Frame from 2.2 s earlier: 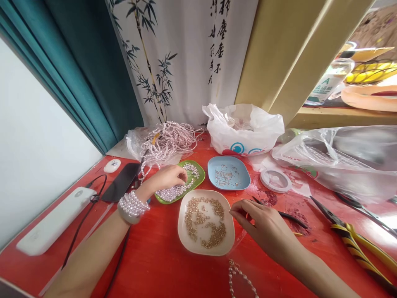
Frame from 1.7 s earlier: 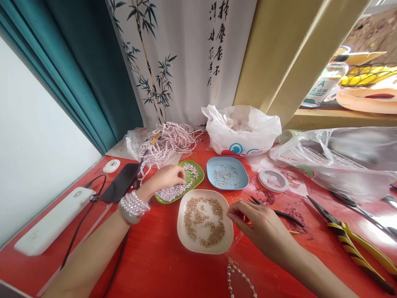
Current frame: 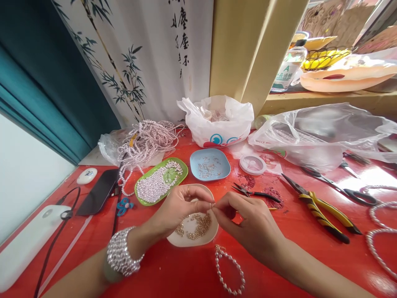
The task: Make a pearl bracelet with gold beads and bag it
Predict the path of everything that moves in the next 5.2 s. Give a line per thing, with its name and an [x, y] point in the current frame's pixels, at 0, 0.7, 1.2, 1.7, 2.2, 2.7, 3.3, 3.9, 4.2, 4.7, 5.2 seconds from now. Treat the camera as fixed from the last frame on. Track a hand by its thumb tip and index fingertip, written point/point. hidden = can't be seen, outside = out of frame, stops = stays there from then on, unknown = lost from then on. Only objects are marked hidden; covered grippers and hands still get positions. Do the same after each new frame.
pearl and gold bead bracelet: [230, 271] [230, 271] [230, 271] [230, 276] [253, 250] [224, 227] [217, 219] [217, 220] [218, 219] [219, 220] [223, 227]
left hand: [213, 206]/[211, 204] [221, 210]/[226, 210] [221, 236]/[228, 245] [222, 242]/[218, 257] [242, 224]/[240, 223] [230, 210]/[224, 204] [219, 199]/[214, 195] [220, 201]/[215, 199] [221, 201]/[217, 192] [222, 202]/[222, 200] [226, 209]/[227, 209]
right hand: [220, 208]/[219, 218] [226, 210]/[216, 208] [258, 232]/[251, 240] [269, 236]/[267, 242] [272, 235]/[273, 242] [234, 213]/[235, 218] [223, 206]/[223, 211] [225, 207]/[224, 215] [229, 205]/[226, 215] [225, 204]/[226, 211] [225, 207]/[224, 205]

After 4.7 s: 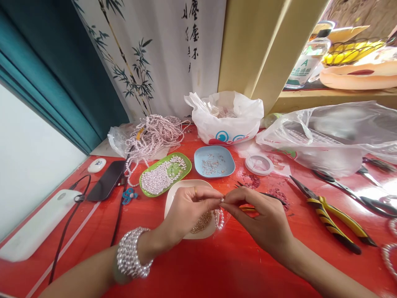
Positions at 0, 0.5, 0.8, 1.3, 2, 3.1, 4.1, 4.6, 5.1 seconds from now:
pearl and gold bead bracelet: [219, 218] [224, 225] [222, 247] [215, 234] [207, 225] [190, 206] stops
small black-handled pliers: [254, 192] [254, 192] [254, 192] [256, 196] [257, 199] [236, 198] [235, 201] stops
left hand: [223, 201]/[223, 199] [227, 207]/[228, 207] [232, 221]/[230, 224] [231, 217]/[228, 220] [222, 200]/[222, 198] [209, 182]/[209, 180] [210, 184]/[211, 185] [209, 185]/[210, 182] [209, 185]/[211, 186]
right hand: [226, 203]/[227, 210] [225, 205]/[225, 203] [235, 215]/[229, 214] [242, 213]/[231, 213] [254, 208]/[255, 191] [241, 219]/[220, 193] [235, 218]/[220, 201] [241, 217]/[218, 195] [242, 211]/[219, 196]

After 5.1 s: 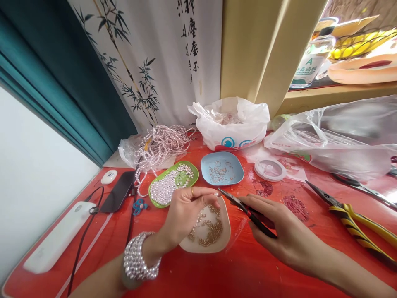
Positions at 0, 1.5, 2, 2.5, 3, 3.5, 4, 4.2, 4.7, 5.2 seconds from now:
pearl and gold bead bracelet: [200, 219] [198, 223] [198, 219] [200, 225] [198, 219] [203, 219] [204, 218] [204, 217] [209, 217] [205, 219]
small black-handled pliers: [248, 211] [245, 215] [247, 217] [250, 217] [250, 214] [249, 215] [248, 215] [248, 216] stops
right hand: [254, 222]/[228, 206] [260, 241]/[237, 229] [252, 227]/[232, 216] [254, 228]/[232, 218] [260, 221]/[238, 206] [260, 223]/[239, 207] [257, 223]/[238, 209] [260, 225]/[238, 210] [261, 229]/[239, 219] [254, 227]/[236, 216]

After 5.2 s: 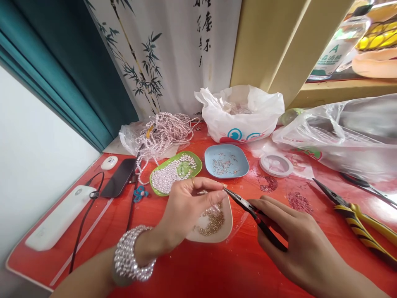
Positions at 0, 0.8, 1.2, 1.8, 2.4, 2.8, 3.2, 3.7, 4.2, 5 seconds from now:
left hand: [225, 193]/[222, 189] [221, 189]/[225, 189] [221, 190]/[226, 189] [219, 186]/[226, 185] [222, 191]/[226, 190] [223, 194]/[227, 189] [224, 193]/[227, 189] [220, 187]/[223, 182] [221, 187]/[224, 182] [222, 190]/[225, 184]
right hand: [262, 222]/[244, 209] [267, 216]/[246, 203] [269, 217]/[246, 204] [270, 217]/[247, 206] [268, 223]/[249, 215] [264, 224]/[250, 221] [260, 226]/[251, 227] [260, 219]/[242, 206] [265, 219]/[245, 206] [264, 219]/[248, 217]

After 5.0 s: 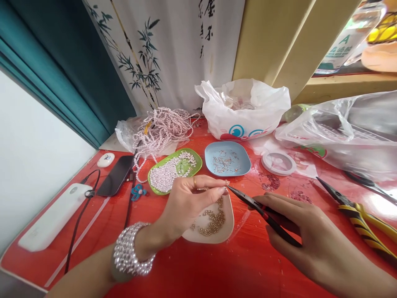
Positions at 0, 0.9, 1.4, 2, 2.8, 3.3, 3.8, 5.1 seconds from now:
pearl and gold bead bracelet: [211, 209] [218, 205] [216, 209] [221, 208] hidden hidden hidden hidden
small black-handled pliers: [262, 211] [261, 215] [260, 214] [262, 195] [280, 214] stops
left hand: [224, 190]/[228, 184] [228, 192]/[230, 188] [227, 195]/[229, 190] [229, 194]/[229, 190] [303, 291]/[320, 268] unknown
right hand: [269, 222]/[252, 219] [267, 227]/[251, 224] [271, 223]/[250, 212] [265, 203]/[262, 190] [296, 167]/[282, 160] [311, 163]/[298, 160] [316, 172]/[298, 166] [330, 152]/[305, 165]

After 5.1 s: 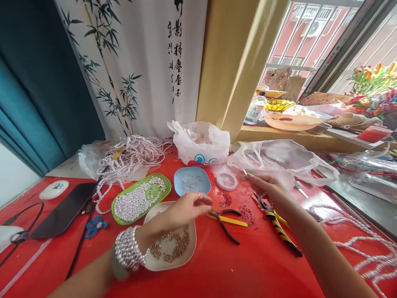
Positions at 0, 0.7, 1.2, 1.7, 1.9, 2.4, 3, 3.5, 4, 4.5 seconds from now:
pearl and gold bead bracelet: hidden [241, 220] [240, 218] [233, 217] [244, 210] [250, 213] [237, 212] [227, 216] [224, 218] [223, 215]
small clear plastic bag: hidden [212, 208] [213, 208] [214, 214] [212, 214] [219, 216] [227, 231] [222, 228] [218, 206] [219, 201]
left hand: [213, 207]/[215, 202] [209, 198]/[206, 203] [199, 183]/[210, 201] [218, 231]/[223, 221] [217, 214]/[220, 217] [219, 220]/[221, 223] [227, 224]/[231, 228] [225, 223]/[229, 212] [224, 221]/[226, 203] [216, 202]/[224, 202]
right hand: [247, 174]/[240, 183] [218, 196]/[216, 202] [220, 196]/[218, 206] [219, 201]/[213, 201] [229, 185]/[223, 187] [245, 196]/[237, 194] [229, 203]/[222, 201] [240, 196]/[226, 195] [231, 206]/[228, 214] [233, 198]/[227, 195]

